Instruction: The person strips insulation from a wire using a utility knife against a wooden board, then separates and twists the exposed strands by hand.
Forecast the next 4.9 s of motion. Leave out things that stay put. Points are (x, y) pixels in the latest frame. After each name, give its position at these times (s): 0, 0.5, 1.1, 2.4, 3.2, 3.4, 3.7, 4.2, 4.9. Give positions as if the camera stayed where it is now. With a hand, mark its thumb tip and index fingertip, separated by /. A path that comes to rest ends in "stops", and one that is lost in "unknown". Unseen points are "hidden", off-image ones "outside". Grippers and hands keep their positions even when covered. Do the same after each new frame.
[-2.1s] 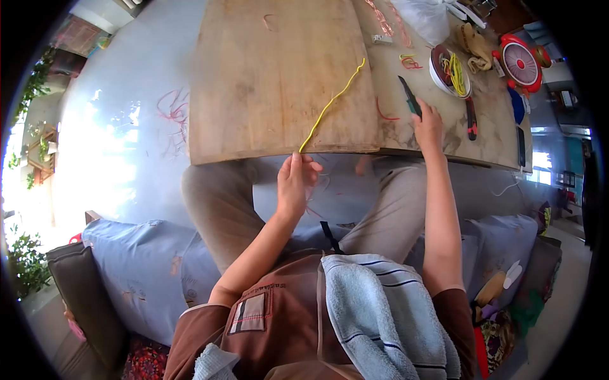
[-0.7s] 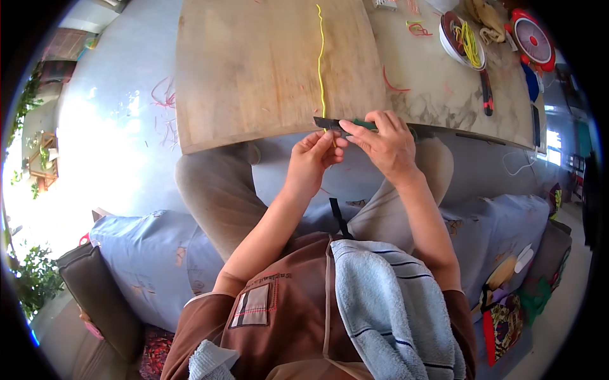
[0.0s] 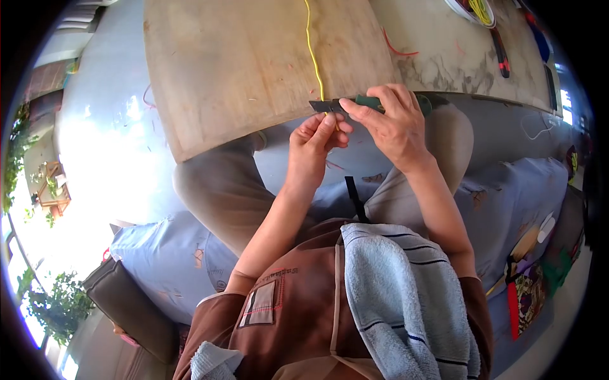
yellow insulated wire: (312, 55) (320, 65) (332, 65) (328, 63) (320, 47) (320, 49) (322, 61) (321, 70) (326, 88)
green utility knife: (369, 104) (384, 73) (379, 104) (376, 87) (375, 97) (379, 101) (376, 95) (366, 78) (366, 94)
left hand: (329, 117)/(342, 118) (331, 117)/(342, 119) (339, 122)/(347, 115) (339, 113)/(350, 115) (333, 114)/(345, 120) (335, 111)/(347, 121) (336, 112)/(348, 122) (336, 122)/(350, 129) (334, 112)/(346, 122)
right hand: (366, 115)/(351, 101) (371, 81)/(360, 65) (375, 117)/(363, 103) (365, 100)/(354, 86) (363, 111)/(354, 99) (368, 111)/(361, 98) (364, 103)/(356, 92) (354, 88)/(343, 81) (354, 106)/(344, 91)

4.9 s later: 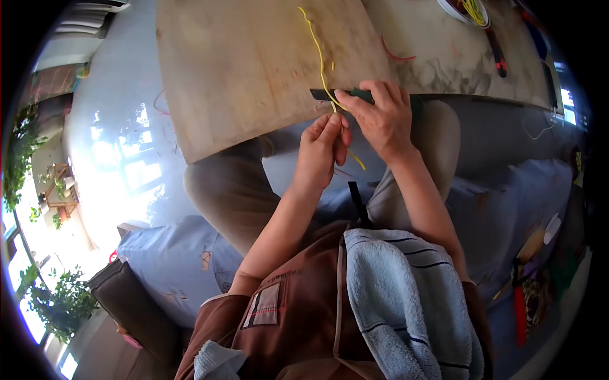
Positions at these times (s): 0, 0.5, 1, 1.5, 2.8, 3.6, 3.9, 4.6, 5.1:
yellow insulated wire: (327, 92) (323, 88) (325, 83) (335, 100) (336, 101) (336, 98) (335, 96) (336, 95) (340, 123)
green utility knife: (365, 97) (367, 95) (361, 46) (368, 86) (369, 93) (371, 93) (371, 92) (373, 78) (373, 103)
left hand: (335, 115)/(347, 124) (331, 115)/(342, 123) (330, 117)/(341, 121) (341, 119)/(354, 127) (339, 111)/(351, 121) (339, 111)/(352, 119) (340, 111)/(353, 122) (341, 113)/(352, 119) (345, 131)/(353, 130)
right hand: (354, 109)/(344, 95) (357, 103)/(345, 92) (337, 48)/(332, 38) (360, 97)/(350, 87) (362, 105)/(351, 92) (362, 104)/(353, 90) (356, 102)/(353, 91) (363, 86)/(351, 75) (361, 115)/(353, 104)

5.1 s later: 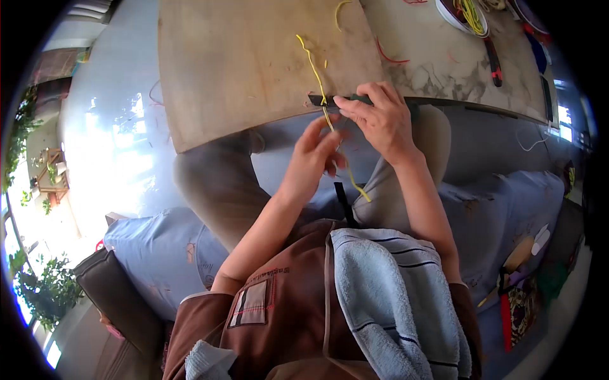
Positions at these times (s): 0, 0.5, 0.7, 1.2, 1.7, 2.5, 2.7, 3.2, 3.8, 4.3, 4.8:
green utility knife: (363, 102) (364, 104) (363, 103) (359, 98) (357, 89) (375, 102) (381, 101) (370, 98) (362, 98) (359, 100) (364, 102)
left hand: (333, 127)/(341, 127) (319, 109)/(332, 120) (317, 108)/(329, 117) (313, 109)/(324, 116) (317, 107)/(328, 111) (316, 108)/(329, 116) stops
right hand: (350, 113)/(342, 101) (355, 114)/(345, 102) (353, 112)/(339, 99) (350, 109)/(336, 97) (347, 98)/(333, 87) (383, 109)/(368, 92) (389, 111)/(376, 92) (374, 115)/(376, 90) (366, 108)/(345, 95) (355, 110)/(340, 98) (359, 110)/(345, 99)

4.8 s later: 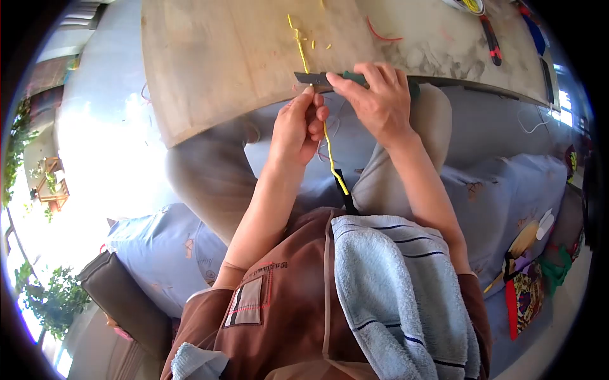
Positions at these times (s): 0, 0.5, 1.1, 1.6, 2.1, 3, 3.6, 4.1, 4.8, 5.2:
yellow insulated wire: (320, 106) (318, 107) (321, 110) (318, 108) (318, 111) (330, 121) (328, 124) (329, 125) (327, 120) (327, 117)
green utility knife: (356, 82) (358, 58) (354, 76) (352, 76) (348, 46) (363, 85) (350, 82) (351, 78) (346, 59) (346, 61)
left hand: (307, 89)/(318, 100) (306, 89)/(319, 100) (309, 89)/(325, 99) (307, 90)/(319, 101) (308, 92)/(321, 101) (318, 93)/(329, 104) stops
right hand: (352, 91)/(336, 80) (351, 67)/(344, 54) (342, 84)/(333, 74) (338, 85)/(331, 73) (329, 53)/(326, 45) (348, 94)/(344, 81) (334, 91)/(330, 78) (333, 87)/(327, 72) (326, 67)/(321, 53) (328, 69)/(324, 54)

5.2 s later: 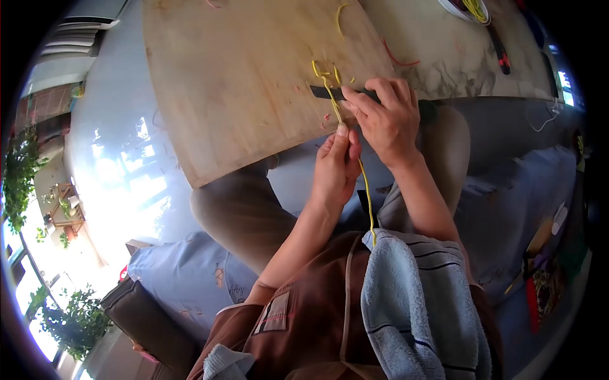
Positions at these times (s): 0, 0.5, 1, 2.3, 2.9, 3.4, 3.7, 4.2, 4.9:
yellow insulated wire: (357, 155) (356, 158) (351, 166) (363, 173) (357, 166) (353, 166) stops
green utility knife: (372, 97) (387, 77) (370, 100) (372, 74) (376, 103) (376, 95) (372, 80) (378, 88) (377, 85)
left hand: (341, 128)/(354, 139) (339, 126)/(353, 140) (346, 141)/(354, 142) (343, 133)/(357, 142) (337, 128)/(353, 141) stops
right hand: (354, 105)/(350, 91) (372, 77)/(371, 65) (354, 112)/(347, 100) (350, 84)/(344, 72) (364, 113)/(359, 104) (362, 108)/(358, 99) (359, 95)/(353, 88) (366, 103)/(360, 91) (365, 97)/(360, 88)

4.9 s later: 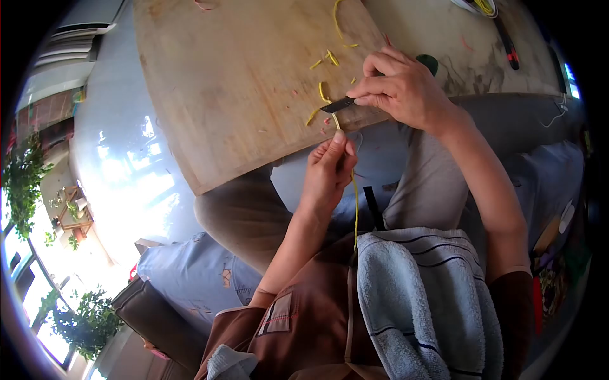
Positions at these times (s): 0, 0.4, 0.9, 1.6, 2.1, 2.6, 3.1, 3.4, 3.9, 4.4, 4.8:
yellow insulated wire: (352, 173) (352, 173) (355, 183) (322, 205) (340, 205) (348, 201) (351, 198) (353, 198) (357, 199) (352, 196) (345, 194)
green utility knife: (379, 86) (370, 82) (380, 94) (407, 121) (393, 122) (377, 115) (378, 109) (373, 103) (373, 109) (383, 93) (381, 106)
left hand: (337, 133)/(350, 153) (337, 132)/(350, 152) (336, 133)/(349, 148) (331, 148)/(343, 149) (338, 149)/(349, 144) (337, 143)/(349, 145) (334, 136)/(345, 137) (335, 138)/(345, 139) (334, 132)/(349, 136) (336, 138)/(348, 140) (332, 139)/(345, 145)
right hand: (366, 100)/(361, 91) (360, 98)/(351, 93) (354, 103)/(354, 96) (382, 119)/(379, 110) (372, 130)/(367, 121) (359, 125)/(352, 117) (358, 119)/(352, 111) (351, 112)/(348, 103) (351, 118)/(346, 107) (359, 94)/(357, 84) (366, 122)/(359, 113)

